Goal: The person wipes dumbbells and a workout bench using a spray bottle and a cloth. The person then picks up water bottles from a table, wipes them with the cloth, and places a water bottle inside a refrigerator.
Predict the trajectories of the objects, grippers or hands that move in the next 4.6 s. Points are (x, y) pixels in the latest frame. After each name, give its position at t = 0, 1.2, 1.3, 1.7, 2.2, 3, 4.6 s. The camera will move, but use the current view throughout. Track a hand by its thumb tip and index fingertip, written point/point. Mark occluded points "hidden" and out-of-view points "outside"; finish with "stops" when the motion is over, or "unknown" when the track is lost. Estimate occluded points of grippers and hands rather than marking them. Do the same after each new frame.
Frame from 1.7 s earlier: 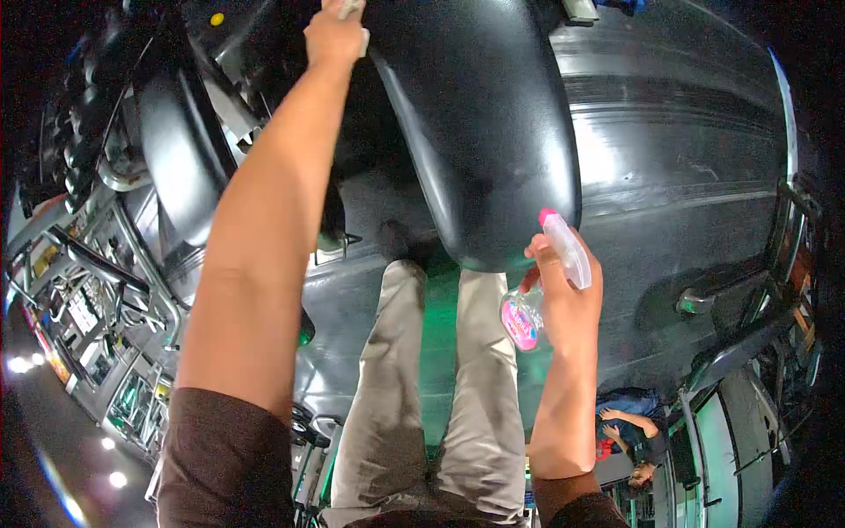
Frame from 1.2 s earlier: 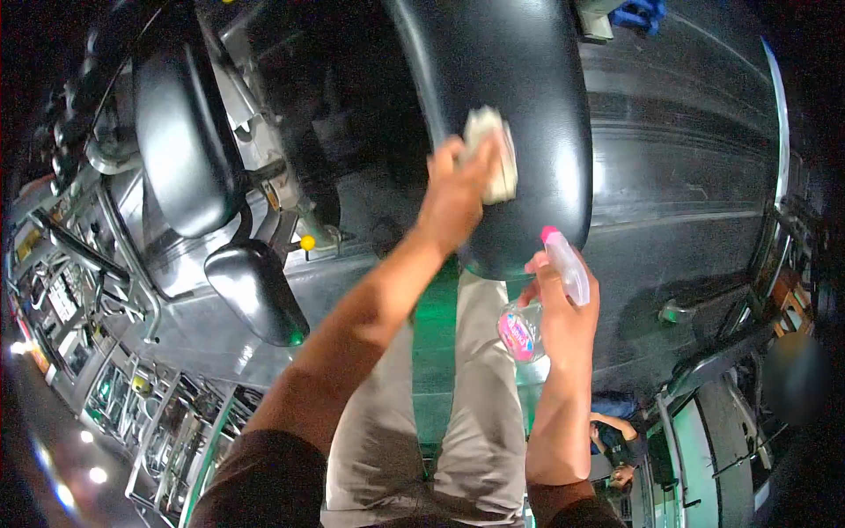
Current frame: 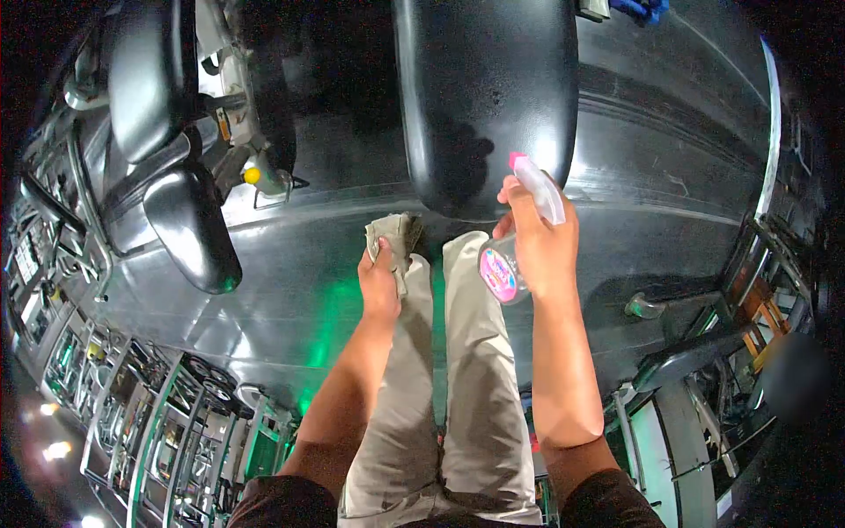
beige cloth: (395, 242) (508, 143) (506, 165) (473, 57) (451, 167) (574, 96) (454, 262)
clear spray bottle with pink nozzle: (519, 231) (558, 263) (558, 268) (569, 275) (587, 284) (607, 284) (568, 272)
left hand: (381, 236)/(389, 228) (494, 180)/(524, 141) (491, 198)/(520, 158) (446, 81)/(483, 46) (447, 195)/(461, 147) (555, 115)/(581, 100) (453, 271)/(451, 262)
right hand: (509, 177)/(505, 167) (549, 223)/(546, 230) (548, 228)/(545, 236) (559, 236)/(556, 243) (581, 249)/(576, 257) (604, 254)/(599, 262) (560, 233)/(554, 244)

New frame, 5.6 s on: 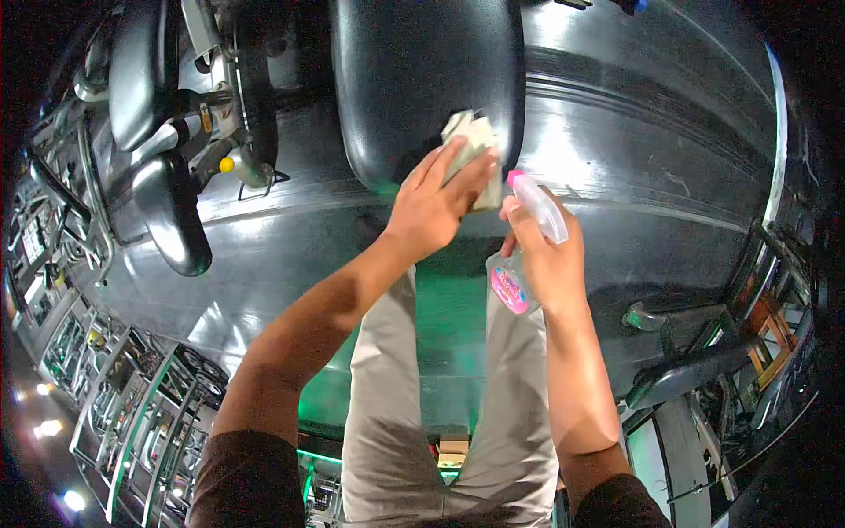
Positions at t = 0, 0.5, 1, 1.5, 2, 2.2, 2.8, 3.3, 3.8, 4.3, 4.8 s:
beige cloth: (473, 156) (363, 4) (417, 127) (346, 76) (390, 110) (378, 33) (368, 158) (417, 201) (350, 212) (402, 91) (497, 155)
clear spray bottle with pink nozzle: (526, 246) (523, 250) (525, 247) (523, 235) (520, 242) (541, 244) (553, 260) (559, 269) (577, 275) (574, 281) (559, 285)
left hand: (462, 188)/(491, 161) (411, 7)/outside (404, 148)/(429, 114) (359, 84)/(339, 54) (430, 125)/(401, 89) (438, 31)/(411, 0) (383, 162)/(352, 144) (425, 196)/(389, 191) (348, 202)/(353, 193) (417, 115)/(421, 75) (505, 178)/(524, 170)
right hand: (509, 195)/(506, 194) (506, 201)/(504, 205) (511, 196)/(507, 188) (511, 184)/(507, 169) (514, 187)/(505, 179) (538, 185)/(528, 177) (556, 203)/(540, 194) (567, 214)/(551, 204) (583, 221)/(565, 208) (576, 230)/(561, 220) (561, 235)/(551, 220)

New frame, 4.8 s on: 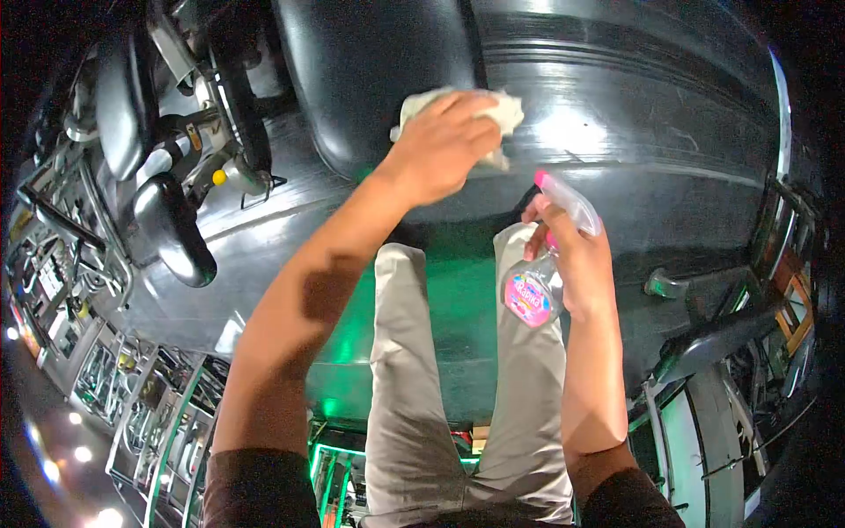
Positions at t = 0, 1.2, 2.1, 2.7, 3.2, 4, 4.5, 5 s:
beige cloth: (462, 121) (416, 225) hidden hidden hidden hidden hidden hidden
clear spray bottle with pink nozzle: (547, 253) (515, 242) hidden hidden hidden hidden hidden hidden
left hand: (475, 144)/(494, 133) (409, 242)/(411, 226) unknown
right hand: (539, 196)/(531, 182) (497, 189)/(493, 177) unknown

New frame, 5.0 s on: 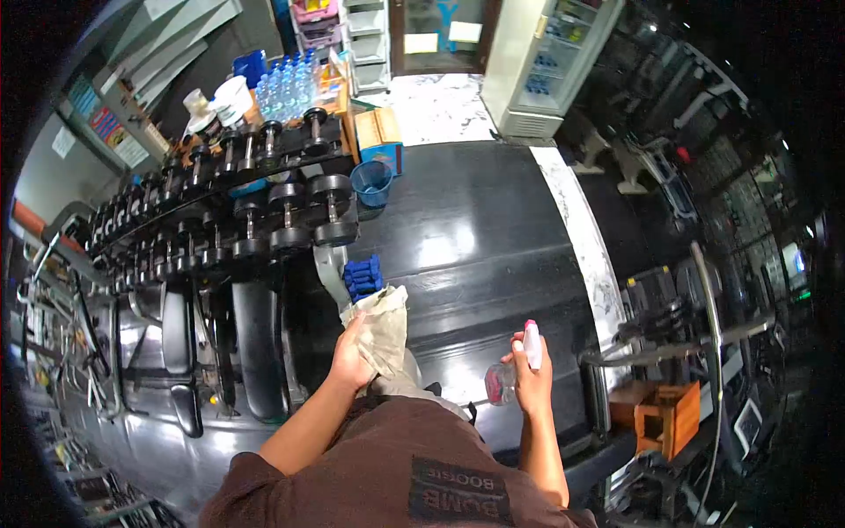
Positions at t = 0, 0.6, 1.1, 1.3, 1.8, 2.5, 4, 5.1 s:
beige cloth: (380, 327) (408, 158) (403, 103) (387, 90) (339, 89) (329, 95) (342, 66) (451, 39)
clear spray bottle with pink nozzle: (512, 366) (501, 184) (483, 104) (465, 79) (392, 59) (328, 70) (326, 92) (326, 92)
left hand: (362, 310)/(383, 303) (405, 153)/(404, 151) (397, 97)/(396, 99) (381, 86)/(378, 88) (333, 86)/(332, 89) (321, 95)/(321, 99) (336, 63)/(339, 66) (446, 34)/(447, 37)
right hand: (517, 339)/(515, 332) (494, 154)/(495, 150) (473, 83)/(471, 83) (454, 63)/(451, 62) (381, 50)/(380, 49) (323, 62)/(319, 64) (382, 34)/(385, 33) (497, 24)/(496, 26)

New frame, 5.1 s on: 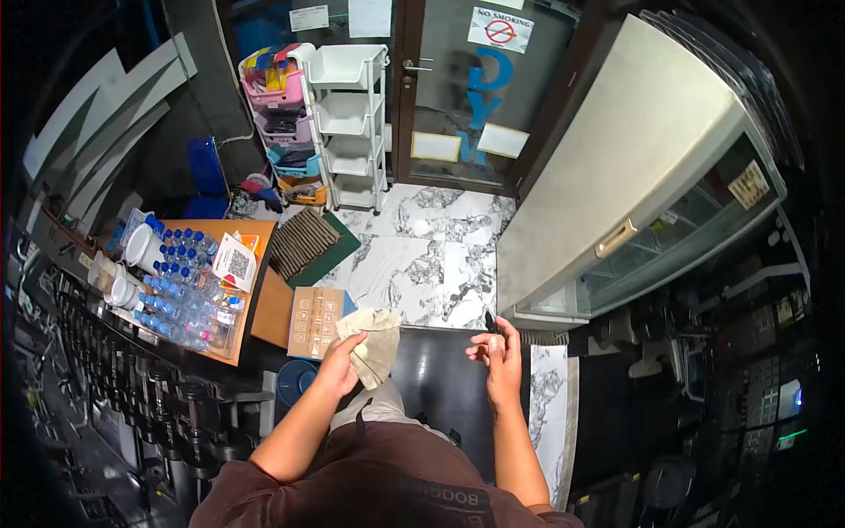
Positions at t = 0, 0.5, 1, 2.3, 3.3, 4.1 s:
beige cloth: (372, 343) (383, 218) (384, 171) (236, 197) (255, 169) (238, 180)
Aqua water bottle with dark blue cap: (177, 242) (177, 242) (177, 242) (177, 242) (176, 243) (193, 174)
left hand: (364, 330)/(371, 326) (374, 208)/(381, 206) (367, 163)/(375, 170) (231, 201)/(231, 207) (261, 167)/(258, 173) (238, 183)/(234, 194)
right hand: (492, 333)/(496, 316) (459, 217)/(460, 204) (431, 127)/(429, 126) (217, 158)/(215, 164) (187, 249)/(180, 257) (191, 183)/(185, 195)

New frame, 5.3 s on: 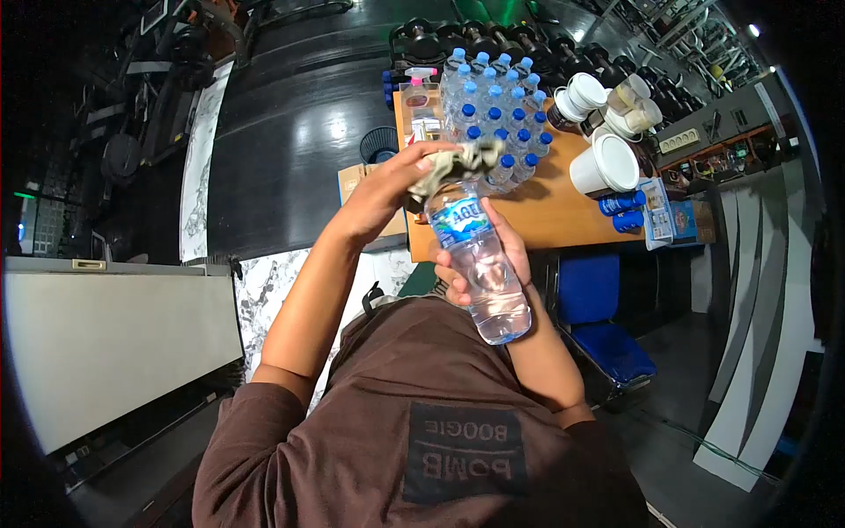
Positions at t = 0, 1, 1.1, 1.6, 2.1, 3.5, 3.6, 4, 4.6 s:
beige cloth: (458, 166) (455, 182) (461, 171) (465, 174) (485, 152) (547, 191) (565, 219) (575, 247) (572, 261)
Aqua water bottle with dark blue cap: (477, 257) (460, 272) (479, 267) (484, 267) (503, 250) (545, 256) (542, 252) (557, 239) (573, 234)
left hand: (422, 150)/(453, 144) (440, 179)/(449, 172) (433, 173)/(450, 162) (440, 186)/(449, 165) (464, 172)/(463, 138) (522, 214)/(538, 180) (540, 231)/(560, 201) (545, 251)/(574, 229) (545, 254)/(571, 239)
right hand: (487, 196)/(432, 215) (470, 214)/(425, 242) (483, 207)/(434, 233) (488, 209)/(442, 234) (518, 198)/(467, 217) (556, 211)/(516, 217) (559, 204)/(517, 209) (566, 200)/(530, 209) (586, 198)/(546, 203)

